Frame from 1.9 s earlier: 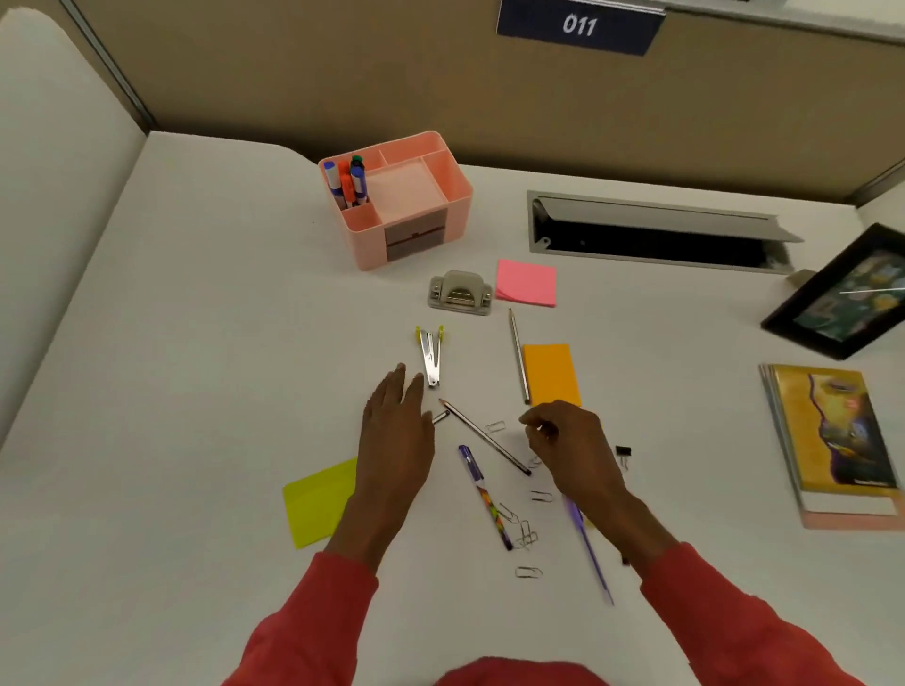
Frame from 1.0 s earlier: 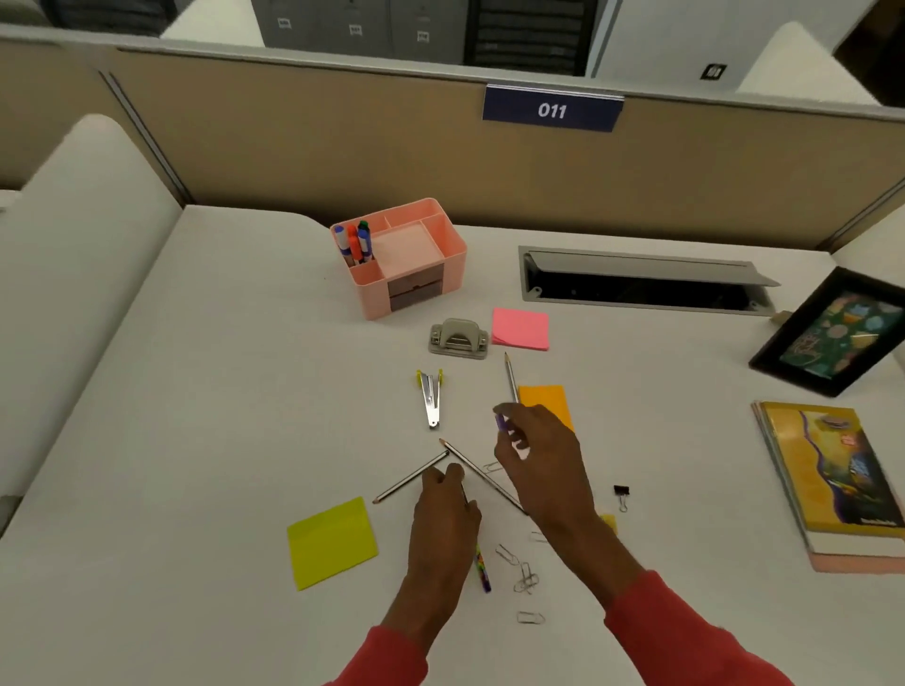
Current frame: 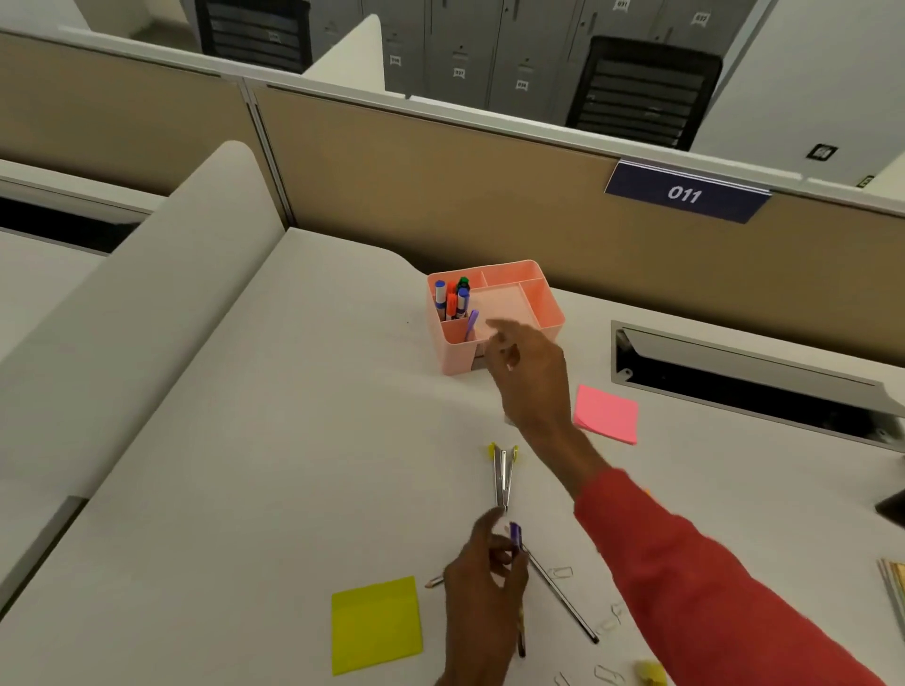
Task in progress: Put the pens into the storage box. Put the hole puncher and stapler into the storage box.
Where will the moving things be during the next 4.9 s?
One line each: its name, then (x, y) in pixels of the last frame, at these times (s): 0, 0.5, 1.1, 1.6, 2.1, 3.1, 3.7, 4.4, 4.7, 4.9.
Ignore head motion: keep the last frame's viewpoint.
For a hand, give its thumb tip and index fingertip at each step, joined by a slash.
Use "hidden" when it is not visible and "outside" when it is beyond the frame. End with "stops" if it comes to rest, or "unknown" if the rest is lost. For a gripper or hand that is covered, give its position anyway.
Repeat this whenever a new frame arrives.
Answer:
multicolored pen with blue cap: (518, 566) (494, 434) (466, 316) (471, 333) stops
gray hole puncher: (528, 410) (528, 410) (528, 410) (528, 410) (528, 410) (546, 411) (542, 234) (517, 269) stops
left hand: (530, 555)/(513, 506) (494, 463)/(466, 429) (453, 500)/(444, 455) (449, 503)/(442, 460) (486, 514)/(473, 469) (493, 502)/(474, 460) (494, 551)/(481, 497) (508, 558)/(485, 485) (502, 541)/(483, 488) (504, 564)/(483, 492)
right hand: (487, 345)/(489, 327) (505, 414)/(503, 393) (470, 312)/(473, 295) (505, 342)/(505, 324) (595, 458)/(596, 446) (553, 424)/(563, 408) (542, 249)/(548, 211) (527, 274)/(510, 255) (526, 276)/(509, 263) (531, 276)/(514, 246)

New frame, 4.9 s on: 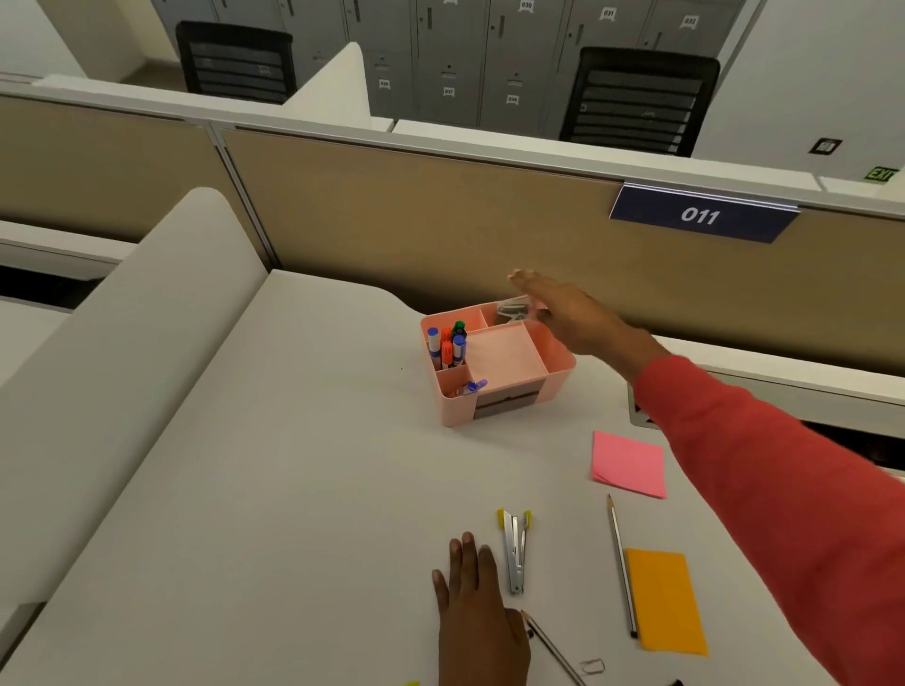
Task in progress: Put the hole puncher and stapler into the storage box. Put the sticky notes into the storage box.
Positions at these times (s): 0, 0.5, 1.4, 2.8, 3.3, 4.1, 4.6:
silver and yellow stapler: (515, 550) (515, 550) (520, 303) (494, 311) stops
orange sticky note pad: (666, 600) (666, 600) (666, 600) (666, 600) (664, 596) (619, 459) (459, 288)
left hand: (524, 658)/(494, 566) (493, 608)/(488, 560) (465, 596)/(472, 536) (496, 589)/(478, 535) (659, 635)/(662, 602) (611, 438)/(605, 422) (423, 264)/(436, 265)
right hand: (533, 315)/(513, 282) (528, 517)/(536, 492) (531, 320)/(532, 294) (612, 368)/(616, 337) (672, 601)/(678, 535) (657, 435)/(641, 425) (492, 258)/(479, 258)

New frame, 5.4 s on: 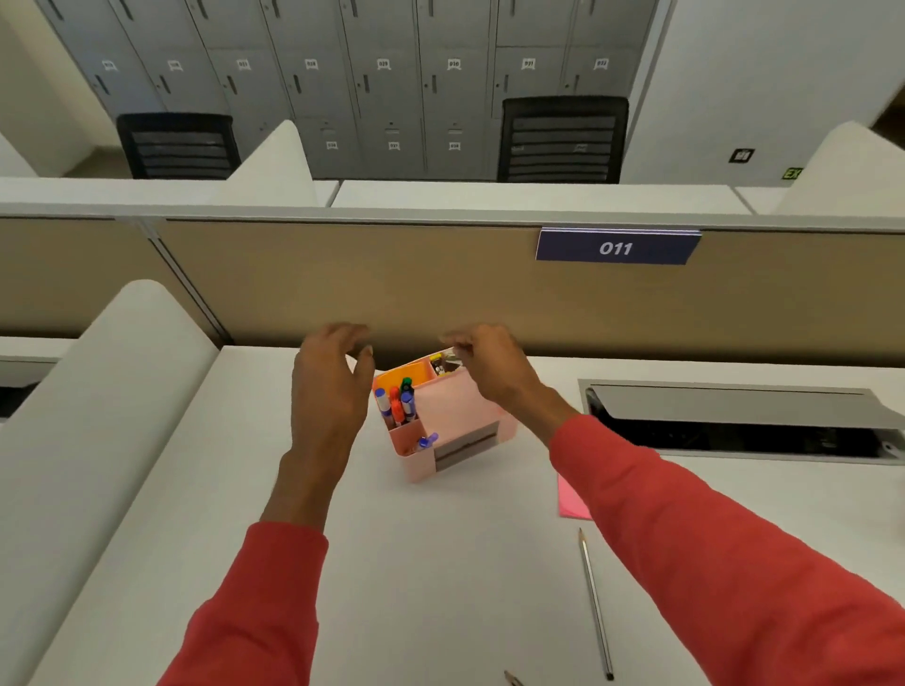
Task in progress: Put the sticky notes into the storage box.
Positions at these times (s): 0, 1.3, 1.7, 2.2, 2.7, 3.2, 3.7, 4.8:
pink sticky note pad: (571, 499) (611, 502) (547, 450) (397, 338) (404, 374) stops
left hand: (365, 348)/(362, 330) (596, 485)/(602, 456) (522, 434)/(505, 414) (353, 319)/(366, 313) (372, 368)/(375, 367) (355, 394)/(345, 372) (629, 568)/(617, 517) outside
right hand: (464, 351)/(446, 336) (615, 478)/(612, 451) (571, 428)/(561, 417) (423, 306)/(413, 302) (428, 355)/(416, 353) (449, 362)/(437, 355) (691, 557)/(670, 533) outside

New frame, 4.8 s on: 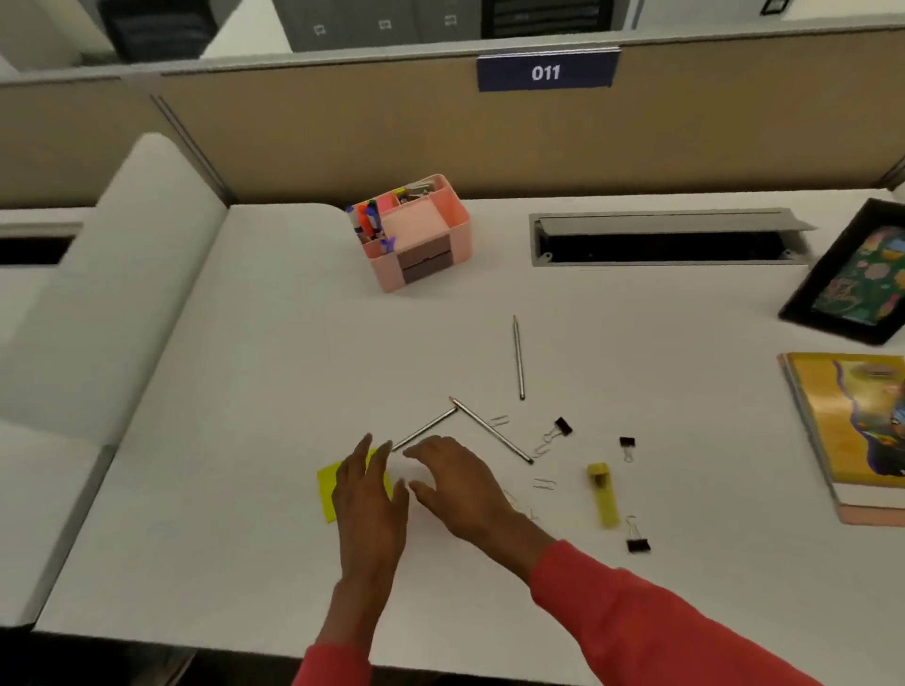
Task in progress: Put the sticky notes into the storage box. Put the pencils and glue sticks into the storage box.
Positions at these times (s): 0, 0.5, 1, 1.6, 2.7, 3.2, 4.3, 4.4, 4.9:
yellow-green sticky note pad: (332, 489) (370, 471) (370, 409) (361, 156) (380, 206) stops
yellow glue stick: (604, 494) (604, 494) (604, 494) (604, 494) (604, 494) (604, 494) (604, 494) (601, 485) (587, 468)
left hand: (402, 485)/(388, 446) (358, 492)/(342, 445) (347, 398)/(349, 394) (324, 127)/(330, 123) (332, 210)/(323, 197) (445, 303)/(428, 270) (578, 501)/(574, 461) (578, 504)/(576, 463) (566, 486)/(565, 449)
right hand: (411, 479)/(407, 447) (376, 493)/(376, 463) (378, 388)/(373, 375) (377, 119)/(367, 116) (397, 188)/(387, 184) (522, 294)/(512, 268) (592, 500)/(621, 465) (593, 494)/(621, 462) (587, 478)/(595, 441)

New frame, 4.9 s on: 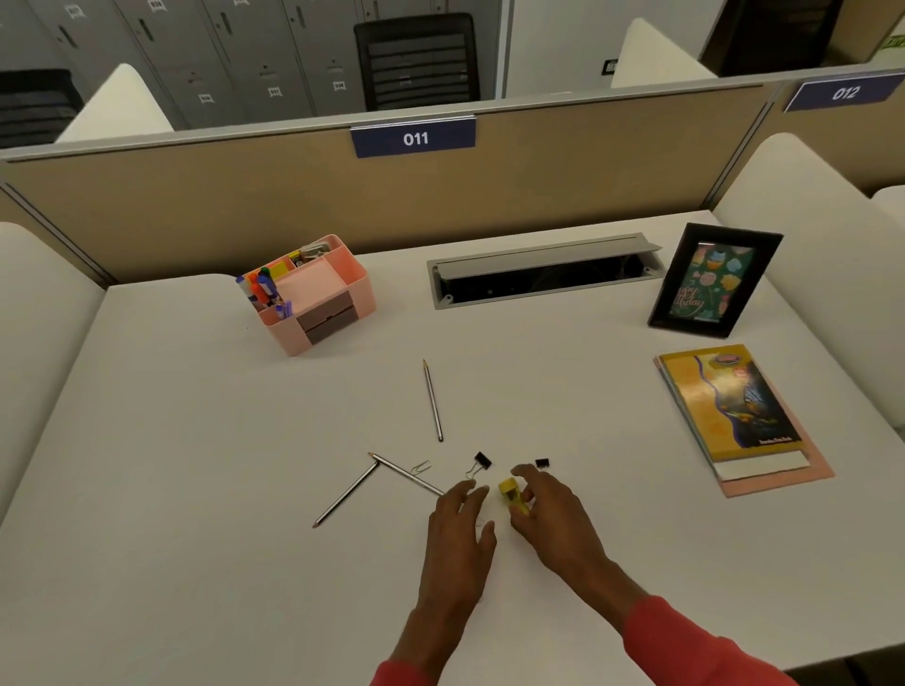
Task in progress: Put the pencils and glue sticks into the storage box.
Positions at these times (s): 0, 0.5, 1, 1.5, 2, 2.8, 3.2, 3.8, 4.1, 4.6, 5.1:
silver striped pencil: (433, 400) (433, 400) (427, 382) (353, 251) (354, 276) stops
silver striped pencil: (412, 477) (412, 477) (412, 477) (412, 477) (412, 477) (389, 461) (367, 344) (349, 271) stops
silver striped pencil: (345, 495) (345, 495) (345, 495) (345, 495) (345, 495) (348, 485) (352, 479) (352, 413) (334, 408) (330, 377) (321, 244)
yellow glue stick: (513, 495) (502, 517) stops
left hand: (491, 520)/(485, 483) (414, 464)/(407, 437) (379, 443)/(373, 415) (360, 434)/(351, 402) (343, 445)/(330, 414) (347, 510)/(340, 480) (342, 509)/(345, 482) (354, 442)/(351, 420) (340, 431)/(336, 413) (346, 387)/(338, 382) (364, 413)/(367, 403)
right hand: (511, 507)/(513, 468) (434, 382)/(443, 370) (412, 338)/(409, 336) (362, 249)/(353, 249) (358, 274)/(358, 268) (395, 467)/(384, 460) (364, 338)/(362, 326) (354, 265)/(350, 267) (353, 279)/(355, 271) (359, 395)/(349, 384) (359, 240)/(350, 242)

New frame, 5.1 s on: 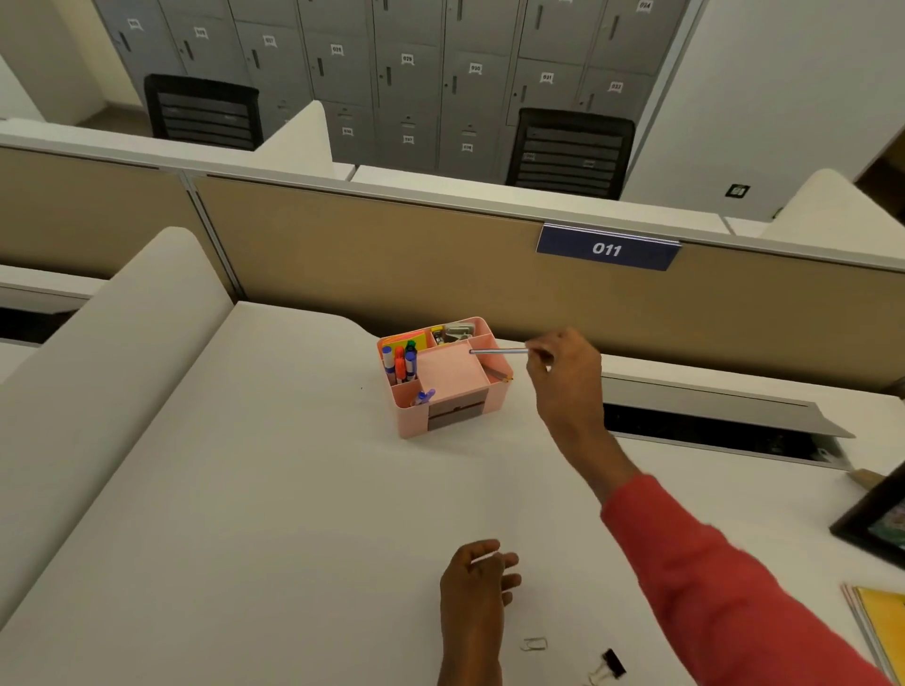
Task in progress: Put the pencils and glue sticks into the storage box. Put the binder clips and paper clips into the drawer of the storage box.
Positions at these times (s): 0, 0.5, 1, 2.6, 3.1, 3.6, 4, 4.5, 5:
silver striped pencil: (503, 351) (490, 368) (507, 382) hidden hidden hidden hidden hidden hidden
yellow glue stick: outside outside outside (490, 360) (487, 371) stops
translucent gray storage box drawer: (457, 416) (457, 416) (457, 416) (457, 416) (457, 416) (457, 416) (461, 413) (457, 420) (466, 434)
left hand: (493, 561)/(499, 547) (469, 603)/(479, 588) (526, 646)/(536, 631) (462, 613)/(476, 596) (464, 409)/(455, 373) (449, 394)/(444, 389) (455, 400)/(451, 381) (454, 395)/(456, 371) (455, 396)/(456, 374)
right hand: (540, 354)/(528, 352) (513, 370)/(507, 378) (580, 579)/(577, 570) (494, 358)/(492, 352) (535, 372)/(529, 373) (463, 431)/(459, 428) (457, 409)/(451, 423) (465, 410)/(463, 432) (473, 447)/(472, 466)

